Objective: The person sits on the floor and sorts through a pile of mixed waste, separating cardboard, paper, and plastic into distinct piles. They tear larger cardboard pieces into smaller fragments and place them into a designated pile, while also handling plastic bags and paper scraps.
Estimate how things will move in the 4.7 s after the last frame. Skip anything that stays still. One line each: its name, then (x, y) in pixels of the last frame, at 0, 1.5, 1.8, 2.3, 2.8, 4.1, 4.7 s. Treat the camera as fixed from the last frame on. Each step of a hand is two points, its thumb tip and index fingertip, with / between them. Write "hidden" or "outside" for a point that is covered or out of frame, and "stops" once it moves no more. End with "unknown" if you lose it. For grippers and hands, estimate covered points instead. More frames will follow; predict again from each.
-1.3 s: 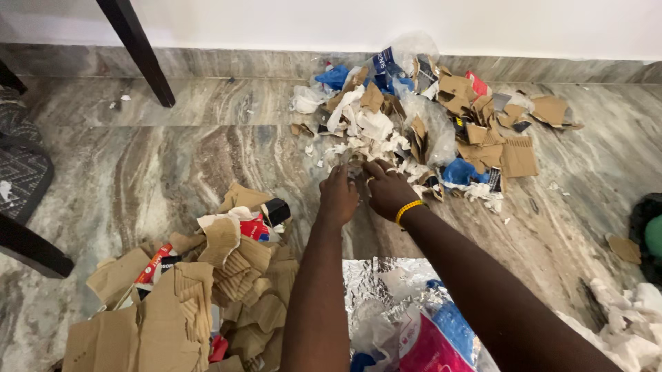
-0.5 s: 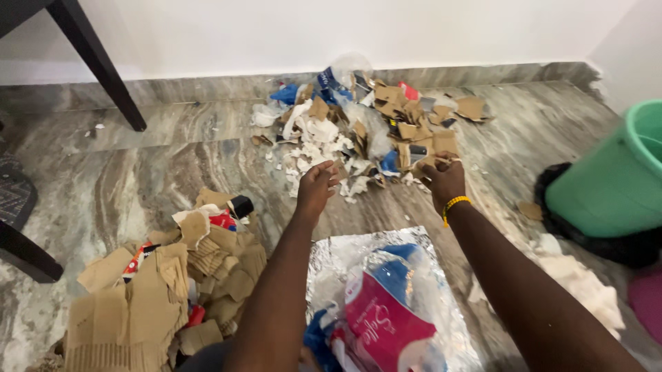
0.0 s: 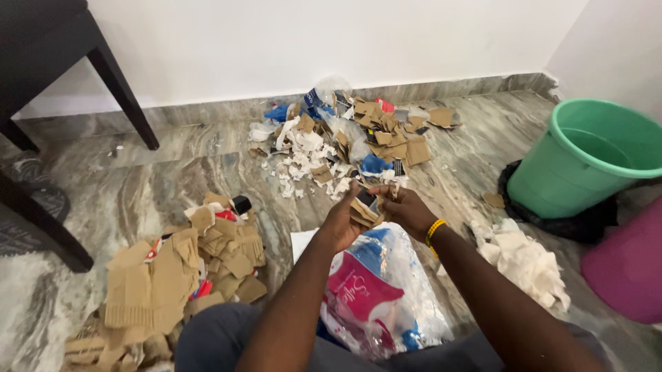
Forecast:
cardboard scrap with black, grey and yellow label: (366, 206) (365, 202) (369, 202) (364, 198) (228, 191) (142, 285) (145, 287)
left hand: (351, 183)/(372, 191) (353, 203)/(340, 184) (356, 203)/(344, 185) (350, 198)/(340, 184) (201, 202)/(189, 182) (135, 299)/(117, 298) (152, 296)/(130, 288)
right hand: (383, 206)/(371, 194) (395, 211)/(392, 189) (397, 210)/(397, 189) (391, 206)/(391, 185) (262, 185)/(256, 167) (165, 282)/(154, 272) (162, 298)/(154, 293)

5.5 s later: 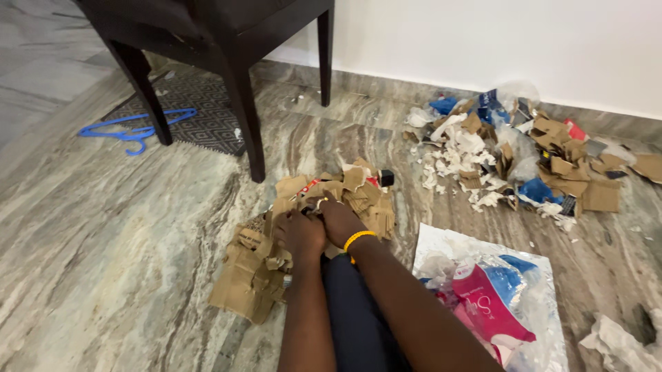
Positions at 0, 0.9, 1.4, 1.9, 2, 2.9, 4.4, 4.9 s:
cardboard scrap with black, grey and yellow label: (308, 210) (334, 211) stops
large flat brown cardboard sheet: (599, 195) (599, 195) (599, 195) (599, 195) (599, 195) (636, 199) (592, 152) (614, 134)
left hand: (311, 216)/(293, 214) (502, 177)/(511, 174) (559, 230)/(571, 229) (616, 221)/(627, 214) (595, 230)/(604, 229) (571, 206)/(562, 199) (527, 160)/(528, 157) (541, 145)/(539, 139)
right hand: (318, 217)/(312, 206) (491, 192)/(497, 181) (585, 245)/(582, 237) (629, 221)/(630, 213) (626, 220)/(627, 212) (637, 215)/(644, 213) (642, 203)/(642, 194) outside

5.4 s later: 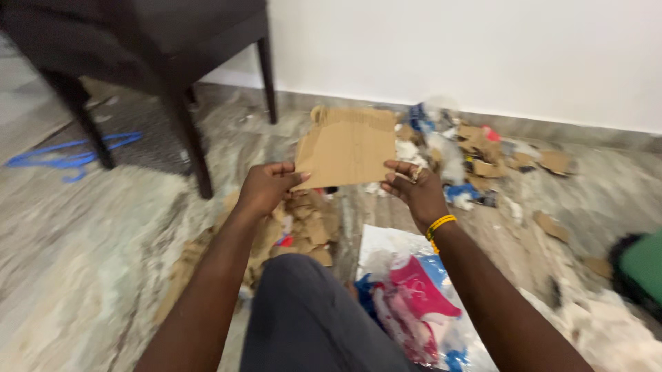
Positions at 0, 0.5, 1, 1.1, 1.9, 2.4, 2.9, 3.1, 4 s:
large flat brown cardboard sheet: (348, 148) (240, 226) (245, 243) (247, 243) (251, 236) stops
left hand: (303, 177)/(299, 174) (212, 261)/(216, 261) (219, 280)/(212, 280) (223, 282)/(213, 283) (256, 232)/(219, 205) (447, 236)/(439, 212) (414, 213)/(412, 200) (390, 201)/(387, 186) (395, 202)/(390, 185)
right hand: (392, 175)/(388, 165) (288, 226)/(274, 210) (283, 249)/(267, 231) (283, 251)/(269, 231) (346, 225)/(340, 216) (464, 247)/(461, 227) (455, 242)/(451, 224) (434, 218)/(436, 201) (397, 202)/(394, 196)

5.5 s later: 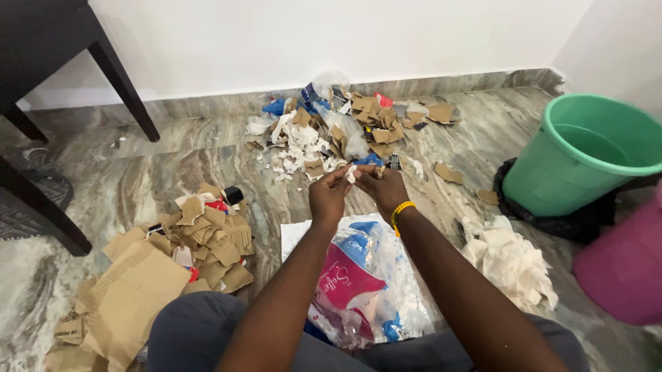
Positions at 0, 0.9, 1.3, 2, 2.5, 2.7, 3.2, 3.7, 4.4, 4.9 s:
small white tissue scrap: (352, 174) (424, 184) (464, 206) (462, 226) (497, 239) (513, 248) hidden hidden hidden hidden
heap of crumpled white paper: (509, 263) (509, 263) (509, 263) (509, 263) (509, 263) (509, 263) (512, 276) (508, 273) (496, 268) (490, 263)
left hand: (350, 177)/(350, 165) (423, 187)/(419, 177) (451, 204)/(458, 200) (452, 222)/(451, 219) (497, 241)/(492, 239) (514, 250)/(514, 243) (475, 255)/(441, 241) (482, 247)/(461, 236) (484, 243)/(468, 235) (442, 220)/(428, 218)
right hand: (358, 174)/(353, 170) (428, 187)/(426, 183) (462, 209)/(463, 195) (472, 231)/(468, 225) (506, 239)/(505, 235) (520, 247)/(528, 244) (501, 273)/(512, 257) (525, 247)/(545, 238) (485, 241)/(494, 234) (552, 225)/(546, 239)

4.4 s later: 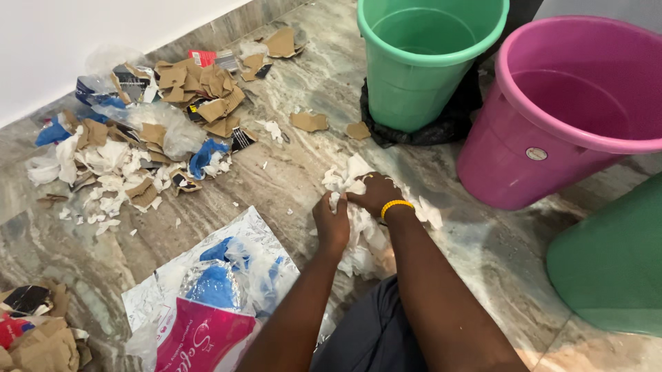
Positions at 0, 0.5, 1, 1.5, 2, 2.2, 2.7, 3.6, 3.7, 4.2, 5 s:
small rounded cardboard scrap: (358, 130) (358, 130) (358, 130) (358, 130) (347, 115) (355, 134) (327, 99) (158, 178) (118, 196) outside outside
oblong torn cardboard scrap: (308, 121) (308, 121) (308, 121) (308, 121) (309, 114) (312, 115) (322, 113) (186, 206) (154, 223) (16, 300) outside
left hand: (345, 197)/(332, 192) (295, 193)/(283, 194) (325, 199)/(326, 198) (298, 166)/(297, 162) (310, 118)/(306, 114) (305, 115)/(303, 116) (315, 106)/(303, 102) (137, 200)/(149, 195) (99, 212)/(113, 207) outside outside
right hand: (344, 196)/(358, 178) (399, 150)/(407, 160) (396, 156)/(406, 171) (351, 147)/(352, 134) (347, 115)/(351, 105) (348, 124)/(348, 117) (324, 94)/(338, 86) (174, 182)/(178, 163) (127, 199)/(131, 184) outside/(4, 282) outside

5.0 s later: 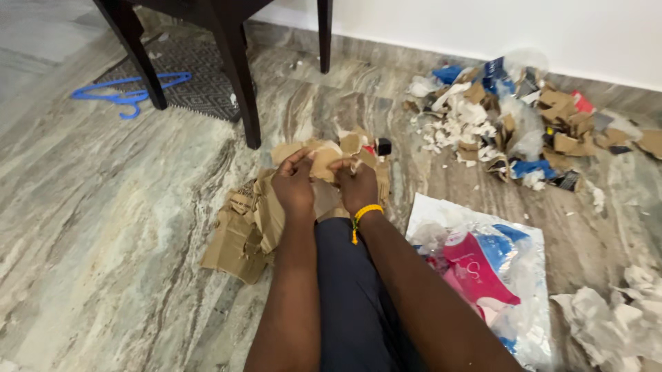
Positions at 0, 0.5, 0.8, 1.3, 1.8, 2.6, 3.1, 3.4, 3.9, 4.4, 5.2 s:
small rounded cardboard scrap: (326, 158) (332, 163) (329, 164) (334, 160) (340, 156) (340, 156) (340, 156) (340, 156) (340, 156) (340, 156) hidden
small ribbed cardboard scrap: (468, 152) (468, 152) (468, 152) (468, 152) (470, 151) (474, 148) (483, 135) (491, 130) (521, 125) (521, 127) (345, 131)
left hand: (309, 152)/(307, 148) (294, 157)/(308, 154) (307, 150)/(317, 149) (347, 139)/(352, 141) (471, 122)/(462, 129) (474, 137)/(475, 148) (475, 135)/(469, 125) (483, 130)/(481, 126) (510, 127)/(511, 127) (502, 120)/(510, 118) (325, 125)/(327, 125)
right hand: (338, 160)/(336, 160) (338, 175)/(338, 161) (332, 182)/(341, 162) (347, 174)/(352, 156) (449, 166)/(450, 154) (471, 160)/(469, 157) (487, 154)/(489, 141) (500, 155)/(500, 138) (538, 123)/(533, 122) (545, 124)/(544, 117) (370, 140)/(363, 127)

